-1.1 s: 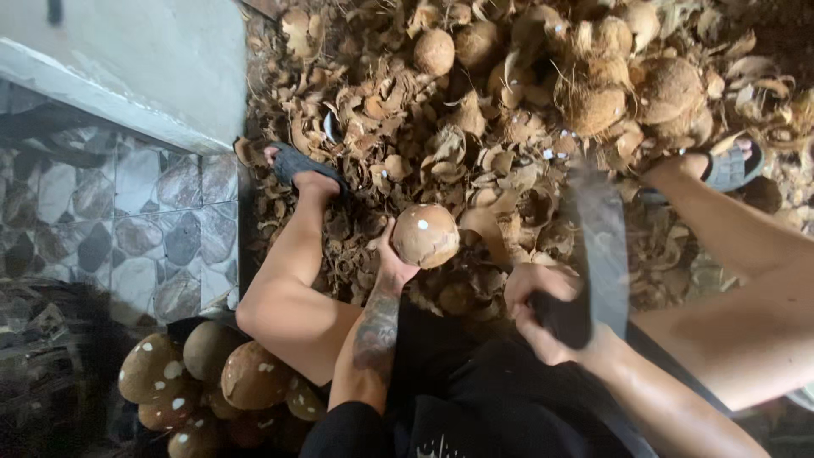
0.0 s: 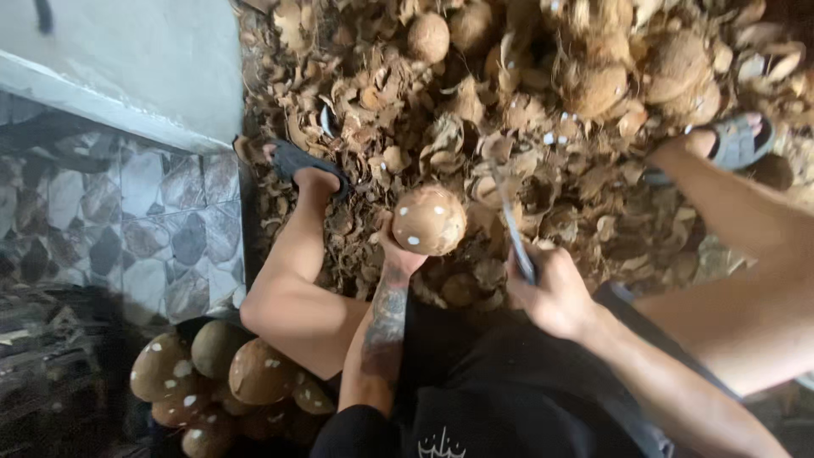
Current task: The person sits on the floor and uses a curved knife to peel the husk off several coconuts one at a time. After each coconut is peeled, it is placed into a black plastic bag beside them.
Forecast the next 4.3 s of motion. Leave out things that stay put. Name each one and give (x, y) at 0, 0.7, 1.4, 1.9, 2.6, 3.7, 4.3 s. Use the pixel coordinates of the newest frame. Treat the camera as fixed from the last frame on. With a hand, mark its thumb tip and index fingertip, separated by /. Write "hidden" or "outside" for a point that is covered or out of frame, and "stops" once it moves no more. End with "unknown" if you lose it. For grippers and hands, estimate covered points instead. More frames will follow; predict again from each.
curved knife with black handle: (514, 232) (615, 291) (576, 222) (518, 237) (587, 220) (492, 251) (524, 269)
left hand: (386, 211)/(408, 212) (390, 213)/(419, 207) (375, 221)/(409, 194) (390, 227)/(415, 216) (397, 206)/(416, 203) (390, 216)/(408, 209) (400, 218)/(421, 211)
right hand: (507, 283)/(516, 299) (506, 307)/(502, 303) (502, 331)/(510, 336) (508, 288)/(514, 302) (522, 292)/(525, 295) (504, 297)/(518, 314) (510, 284)/(519, 295)

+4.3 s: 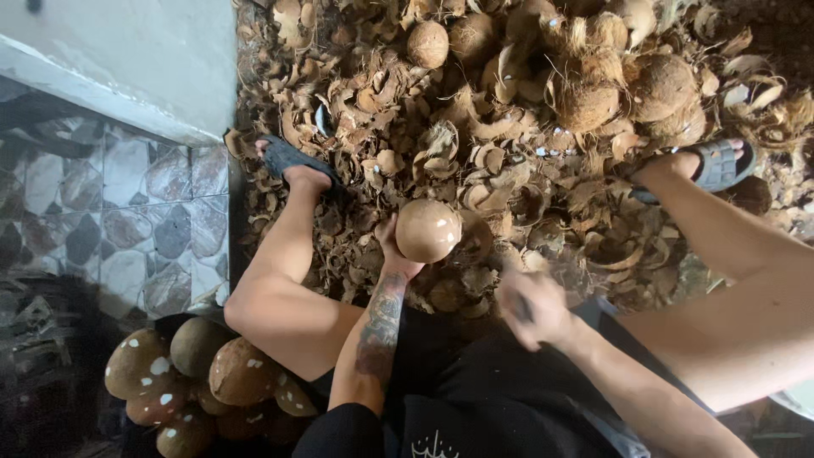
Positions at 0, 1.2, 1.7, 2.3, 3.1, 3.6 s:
shelled brown coconut with white spots: (427, 230) (419, 226) (423, 218) (431, 218) (429, 217) (410, 216)
curved knife with black handle: (515, 280) (481, 247) (519, 235) (477, 244) (505, 183) (514, 258)
left hand: (393, 220)/(415, 214) (380, 209)/(401, 201) (358, 210)/(397, 189) (397, 208)/(420, 205) (399, 204)/(414, 201) (378, 209)/(399, 197)
right hand: (501, 294)/(509, 305) (486, 304)/(497, 302) (511, 284)/(517, 293) (502, 305)/(513, 307) (506, 237)/(523, 219) (487, 200)/(481, 196)

